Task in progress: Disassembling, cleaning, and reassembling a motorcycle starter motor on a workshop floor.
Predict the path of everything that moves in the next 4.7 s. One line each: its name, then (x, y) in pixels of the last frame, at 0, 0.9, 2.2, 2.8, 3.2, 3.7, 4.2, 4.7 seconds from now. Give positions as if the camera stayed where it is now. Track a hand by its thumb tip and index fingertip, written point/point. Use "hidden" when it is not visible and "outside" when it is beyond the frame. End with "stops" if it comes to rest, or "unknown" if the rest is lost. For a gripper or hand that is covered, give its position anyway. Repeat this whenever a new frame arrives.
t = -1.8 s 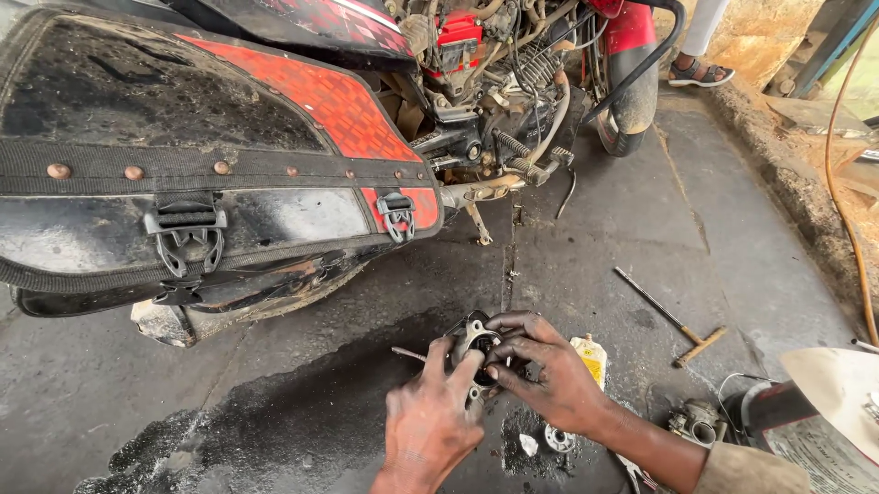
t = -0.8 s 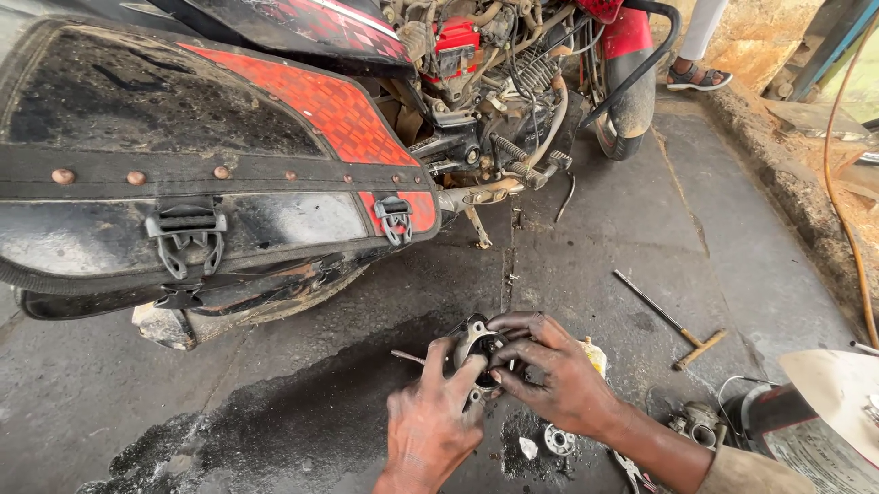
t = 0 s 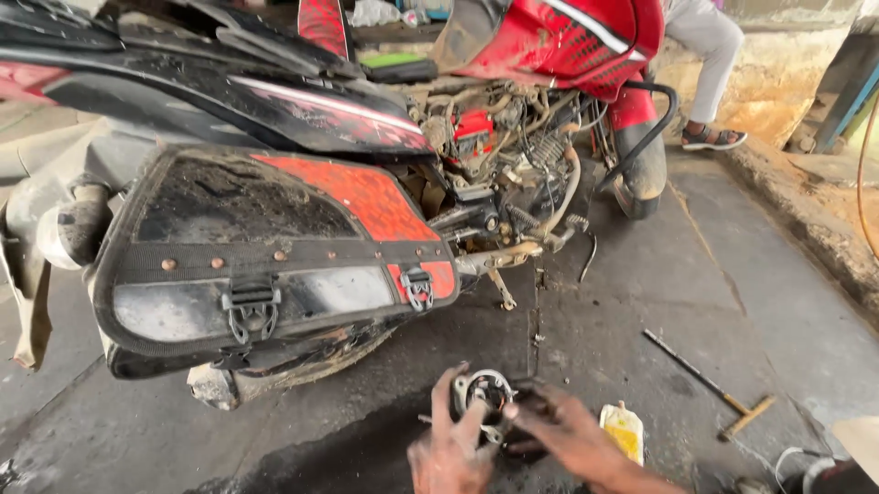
round metal starter motor end cap with brushes: (485, 401) (483, 441) (489, 420) (536, 416) (539, 411) (531, 412) (528, 421) (526, 421)
left hand: (492, 438)/(487, 398) (486, 440)/(452, 404) (486, 420)/(472, 396) (533, 416)/(522, 399) (535, 412)/(523, 401) (524, 412)/(518, 406) (525, 426)/(507, 416) (523, 427)/(504, 410)
right hand: (511, 409)/(504, 387) (504, 444)/(485, 389) (611, 470)/(598, 436) (587, 398)/(579, 383) (570, 458)/(570, 435) (545, 449)/(542, 427) (535, 464)/(548, 439) (545, 468)/(542, 437)

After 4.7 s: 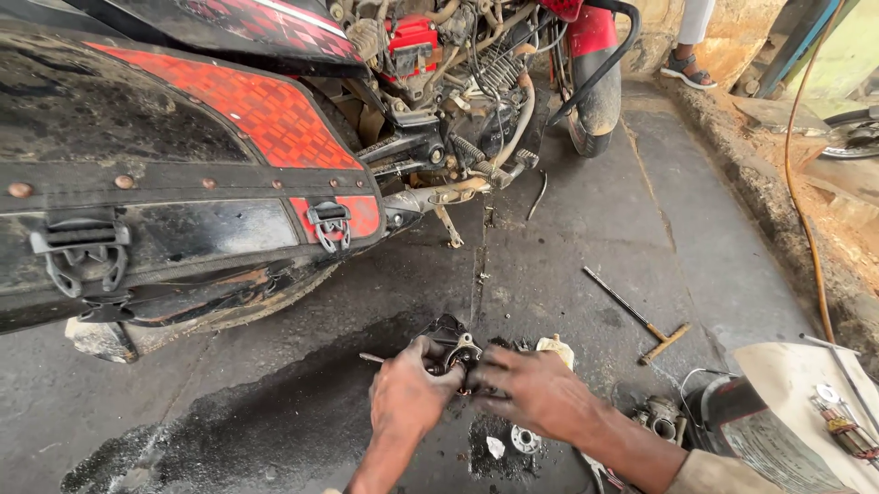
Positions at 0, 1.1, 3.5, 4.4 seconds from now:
round metal starter motor end cap with brushes: (463, 364) (461, 364) (415, 481) (457, 493)
yellow-handled pliers: hidden hidden (588, 338) (670, 308)
left hand: (459, 370)/(441, 353) (457, 369)/(439, 352) (413, 485)/(381, 485) outside/(419, 493)
right hand: (479, 410)/(478, 379) (483, 393)/(478, 369) (586, 322)/(568, 318) (649, 337)/(639, 304)

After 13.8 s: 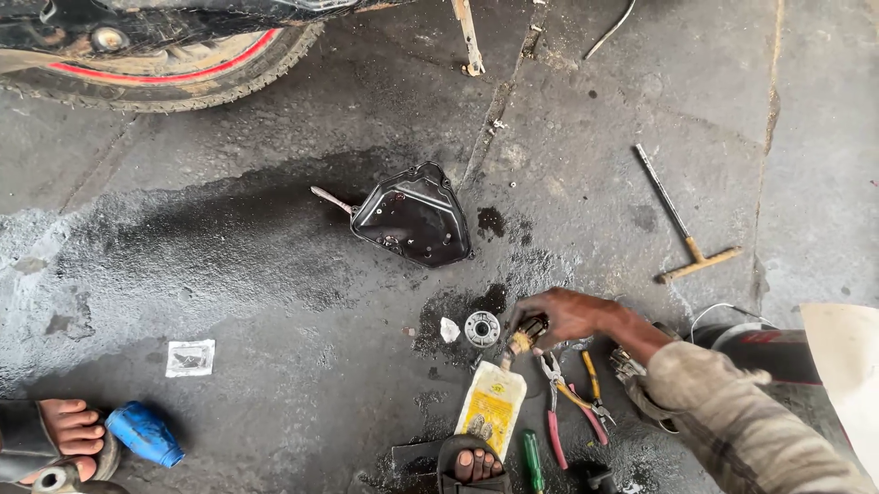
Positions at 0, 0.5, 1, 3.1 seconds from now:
round metal starter motor end cap with brushes: hidden hidden (252, 465) (284, 349)
yellow-handled pliers: (593, 394) (593, 394) hidden (550, 201)
starter motor armature: (526, 333) (537, 274) (541, 244) hidden
right hand: (539, 357)/(514, 319) (538, 292)/(537, 259) (527, 258)/(534, 229) (579, 222)/(533, 118)

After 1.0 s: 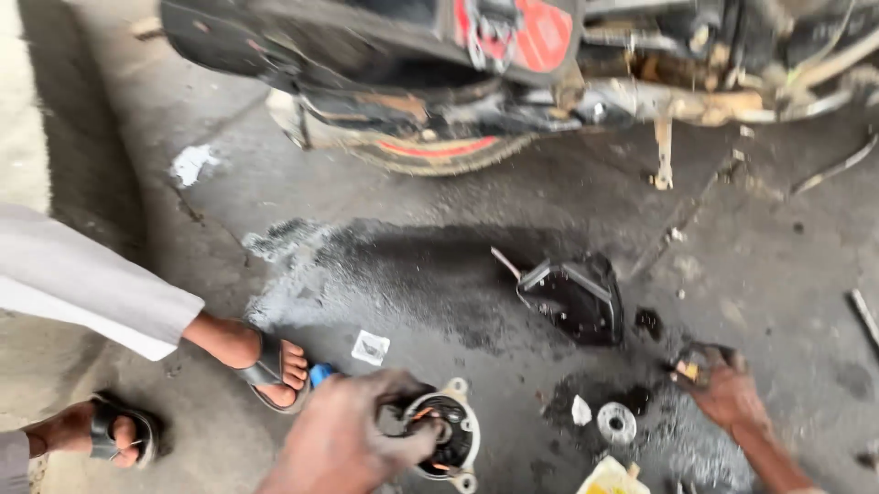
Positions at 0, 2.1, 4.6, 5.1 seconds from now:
round metal starter motor end cap with brushes: (442, 434) (488, 359) hidden hidden
yellow-handled pliers: hidden (736, 314) hidden (534, 170)
starter motor armature: (691, 369) hidden (690, 322) (690, 322)
left hand: (429, 431)/(421, 398) (479, 367)/(467, 333) unknown
right hand: (674, 376)/(688, 350) (760, 336)/(728, 250) (571, 247)/(567, 244) (512, 149)/(503, 139)

